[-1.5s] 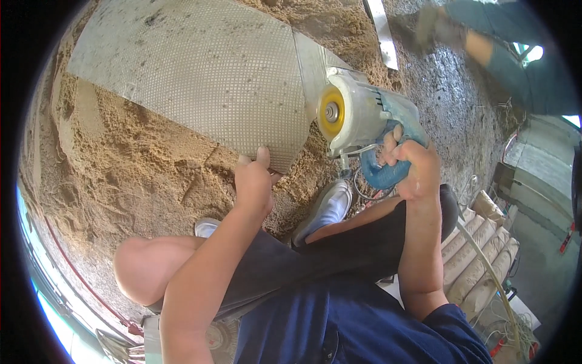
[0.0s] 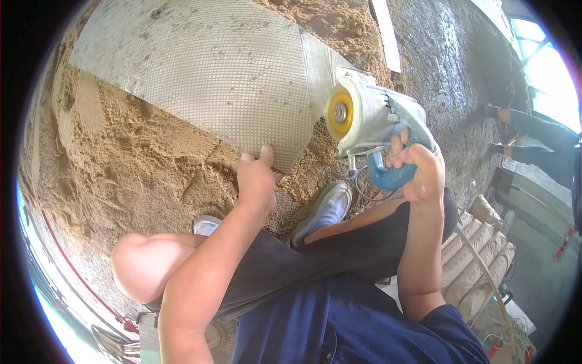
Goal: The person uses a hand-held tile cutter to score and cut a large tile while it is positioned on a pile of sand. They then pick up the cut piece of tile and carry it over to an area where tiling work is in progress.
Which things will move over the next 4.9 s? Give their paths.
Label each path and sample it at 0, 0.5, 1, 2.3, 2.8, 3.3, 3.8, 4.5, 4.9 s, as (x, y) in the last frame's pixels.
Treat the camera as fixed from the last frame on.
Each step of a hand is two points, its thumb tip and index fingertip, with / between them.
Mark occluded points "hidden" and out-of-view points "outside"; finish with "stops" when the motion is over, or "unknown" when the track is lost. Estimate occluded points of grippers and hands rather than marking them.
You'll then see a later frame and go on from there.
hand-held electric tile cutter: hidden (374, 124) (374, 122) (384, 119) (369, 115) (369, 111) (370, 113) (368, 114) (365, 114)

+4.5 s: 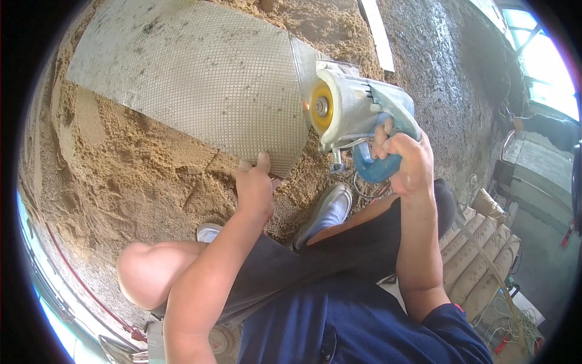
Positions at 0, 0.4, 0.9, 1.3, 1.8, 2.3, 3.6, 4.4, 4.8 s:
hand-held electric tile cutter: (360, 114) (357, 114) (364, 115) (359, 117) (357, 116) (362, 119) (361, 124) (363, 125) (359, 130)
right hand: (390, 145)/(386, 129) (388, 146)/(383, 128) (393, 147)/(389, 131) (388, 148)/(387, 133) (388, 149)/(385, 134) (391, 150)/(388, 135) (390, 155)/(389, 144) (391, 155)/(391, 145) (390, 158)/(389, 149)

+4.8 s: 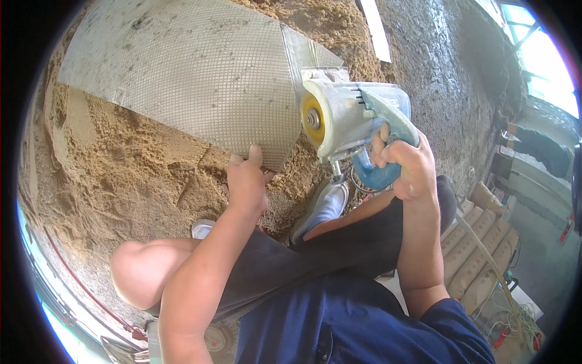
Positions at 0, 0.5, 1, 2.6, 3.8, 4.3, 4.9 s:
hand-held electric tile cutter: (356, 122) (361, 117) (358, 120) (361, 115) (358, 112) (366, 111) (364, 113)
right hand: (388, 152)/(387, 142) (391, 149)/(391, 140) (389, 150)/(387, 140) (390, 146)/(391, 136) (390, 144)/(389, 133) (396, 141)/(391, 126) (395, 144)/(391, 128)

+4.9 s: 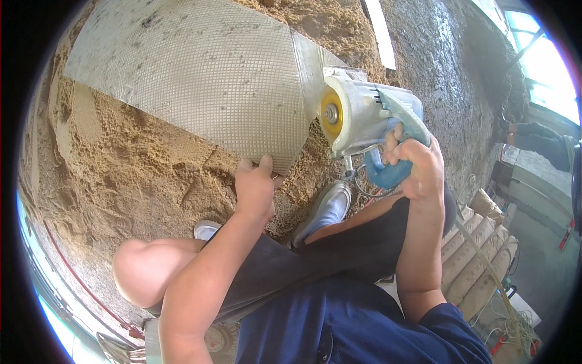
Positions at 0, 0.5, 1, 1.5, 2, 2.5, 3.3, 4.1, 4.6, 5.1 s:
hand-held electric tile cutter: (371, 120) (366, 118) (375, 115) (372, 114) (364, 110) (369, 112) (370, 107) (369, 101) (363, 101) (360, 102)
right hand: (401, 151)/(397, 136) (396, 150)/(395, 139) (402, 146)/(403, 135) (397, 146)/(394, 132) (394, 141)/(392, 127) (398, 142)/(394, 125) (396, 137)/(394, 123) (395, 131)/(396, 121) (391, 131)/(388, 117) (389, 132)/(385, 120)

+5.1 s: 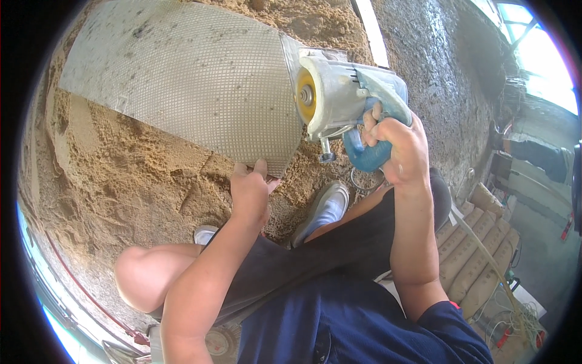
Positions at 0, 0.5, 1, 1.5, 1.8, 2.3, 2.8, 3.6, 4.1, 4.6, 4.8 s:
hand-held electric tile cutter: (350, 101) (359, 103) (359, 105) (351, 107) (360, 108) (354, 109) (357, 111) (351, 101) (358, 100) (350, 95) (358, 97)
right hand: (380, 130)/(376, 118) (385, 133)/(382, 117) (386, 133)/(384, 122) (381, 135)/(379, 125) (386, 136)/(384, 121) (384, 139)/(381, 127) (387, 141)/(384, 129) (380, 130)/(378, 116) (385, 126)/(385, 116) (379, 120)/(379, 110) (385, 123)/(383, 110)

